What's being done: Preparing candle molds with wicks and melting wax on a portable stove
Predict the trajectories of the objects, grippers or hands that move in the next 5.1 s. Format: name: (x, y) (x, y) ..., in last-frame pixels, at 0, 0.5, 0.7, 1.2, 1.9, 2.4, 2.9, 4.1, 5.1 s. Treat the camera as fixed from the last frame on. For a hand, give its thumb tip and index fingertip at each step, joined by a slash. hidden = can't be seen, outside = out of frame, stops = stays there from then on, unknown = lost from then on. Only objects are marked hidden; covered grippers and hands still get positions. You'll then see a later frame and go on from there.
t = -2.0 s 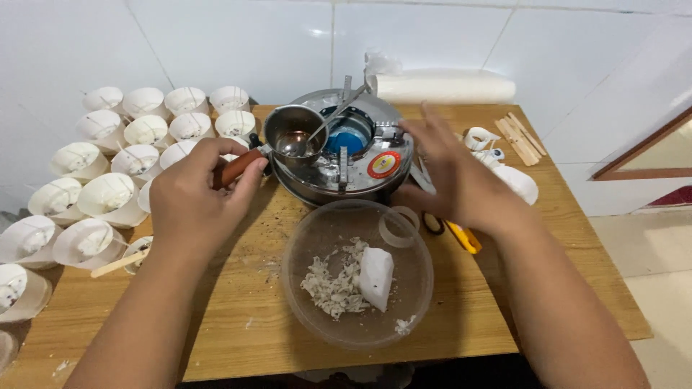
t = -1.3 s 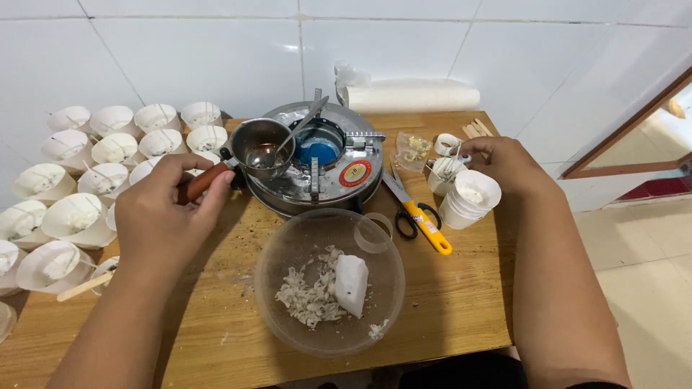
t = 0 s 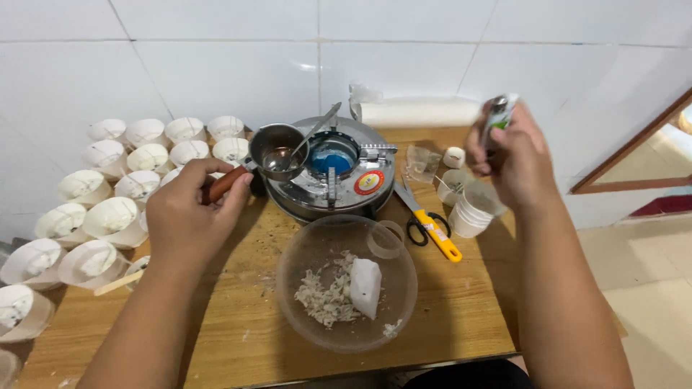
small steel melting pot with wooden handle: (277, 152) (255, 142) (252, 141) (252, 141) (251, 143) (249, 141) (269, 144) (282, 154) (277, 155)
white and green lighter: (497, 119) (385, 124) (359, 131) (338, 135) (339, 139) (397, 73) hidden (485, 160) (523, 87)
left hand: (245, 176)/(229, 171) (223, 168)/(210, 165) (221, 168)/(206, 165) (220, 168)/(204, 165) (221, 168)/(206, 166) (220, 165)/(202, 162) (236, 173)/(219, 167) (250, 180)/(234, 174) (245, 177)/(229, 172)
right hand: (495, 129)/(487, 115) (379, 136)/(396, 123) (350, 145)/(372, 131) (330, 145)/(355, 128) (342, 145)/(354, 129) (421, 90)/(415, 75) (586, 100)/(570, 105) (492, 169)/(490, 173) (540, 103)/(535, 97)

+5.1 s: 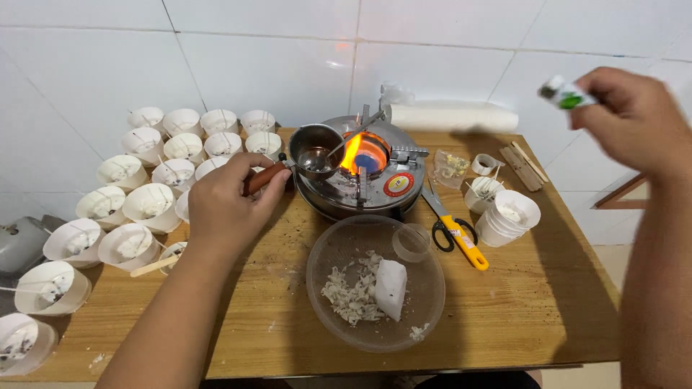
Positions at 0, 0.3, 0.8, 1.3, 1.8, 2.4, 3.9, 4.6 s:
small steel melting pot with wooden handle: (315, 151) (313, 150) (314, 147) (313, 147) (286, 129) (297, 138) (304, 145) (308, 147)
white and green lighter: (569, 96) (554, 89) (536, 139) hidden hidden hidden hidden hidden
left hand: (283, 172)/(268, 166) (280, 173)/(268, 166) (281, 171)/(267, 164) (282, 171)/(267, 165) (249, 154)/(237, 149) (259, 160)/(244, 152) (266, 164)/(252, 156) (271, 167)/(256, 161)
right hand: (583, 112)/(578, 107) (564, 107)/(556, 110) (535, 153)/(535, 155) (552, 148)/(547, 156) (409, 212)/(437, 149) (406, 222)/(429, 148) (417, 217)/(429, 148) (416, 217)/(428, 148)

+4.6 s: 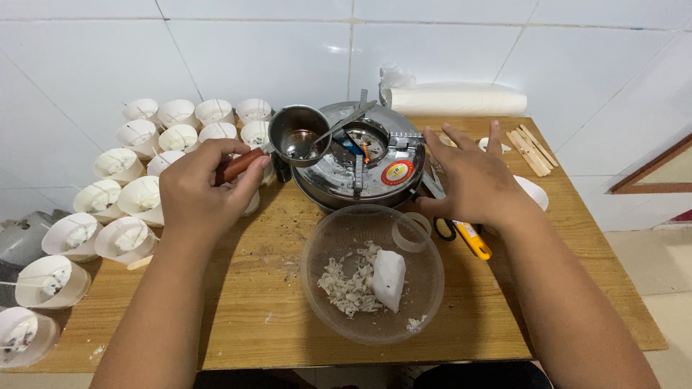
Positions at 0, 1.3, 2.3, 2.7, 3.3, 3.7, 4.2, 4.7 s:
small steel melting pot with wooden handle: (298, 136) (343, 114) (352, 125) (351, 123) (351, 118) (353, 120) (353, 126) (352, 118)
metal spoon: (341, 124) (341, 124) (378, 115) (373, 125) (376, 115) (375, 112) stops
left hand: (261, 157)/(245, 151) (304, 170)/(301, 146) (304, 178)/(310, 150) (304, 172)/(311, 143) (307, 157)/(308, 124) (306, 162)/(312, 134) stops
right hand: (415, 206)/(428, 134) (429, 194)/(448, 127) (397, 95)/(391, 89) (387, 116)/(378, 113) (391, 119)/(386, 115) (390, 114)/(391, 112) (399, 106)/(402, 112) (388, 110)/(393, 113)

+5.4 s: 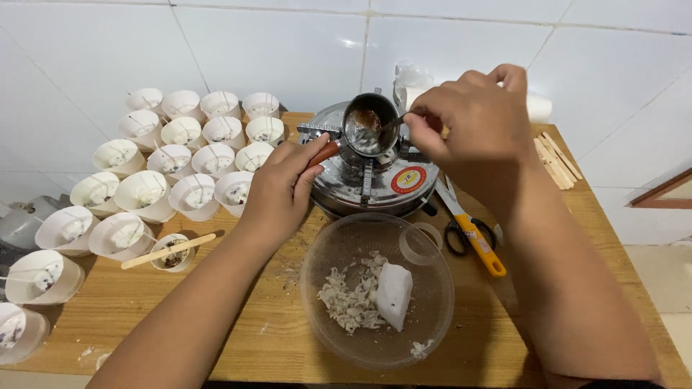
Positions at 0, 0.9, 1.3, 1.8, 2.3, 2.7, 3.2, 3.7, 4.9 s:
metal spoon: (396, 122) (390, 120) (387, 117) (393, 118) (389, 134) (394, 108) (390, 121) (399, 109) (392, 112)
right hand: (411, 116)/(419, 130) (400, 117)/(409, 132) (409, 111)/(421, 129) (409, 114)/(410, 120) (397, 135)/(397, 132) (413, 110)/(415, 114) (409, 113)/(422, 140) (423, 104)/(435, 126) (421, 105)/(427, 130)

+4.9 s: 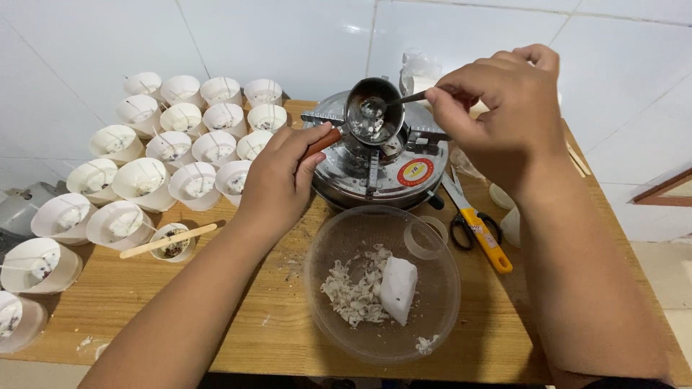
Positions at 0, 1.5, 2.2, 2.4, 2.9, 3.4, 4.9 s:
right hand: (433, 93)/(439, 120) (419, 102)/(431, 121) (429, 92)/(433, 111) (421, 102)/(435, 126) (433, 91)/(442, 109) (421, 99)/(432, 118) (417, 104)/(419, 111)

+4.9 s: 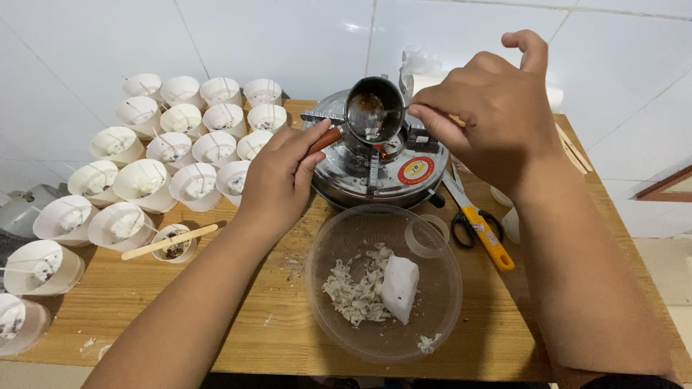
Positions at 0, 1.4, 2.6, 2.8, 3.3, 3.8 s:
metal spoon: (397, 109) (387, 115) (404, 96) (400, 110) (400, 104) (403, 103)
right hand: (416, 102)/(418, 109) (443, 86)/(411, 116) (439, 81)/(443, 102) (421, 98)/(428, 113) (428, 92)/(434, 107) (435, 91)/(439, 110)

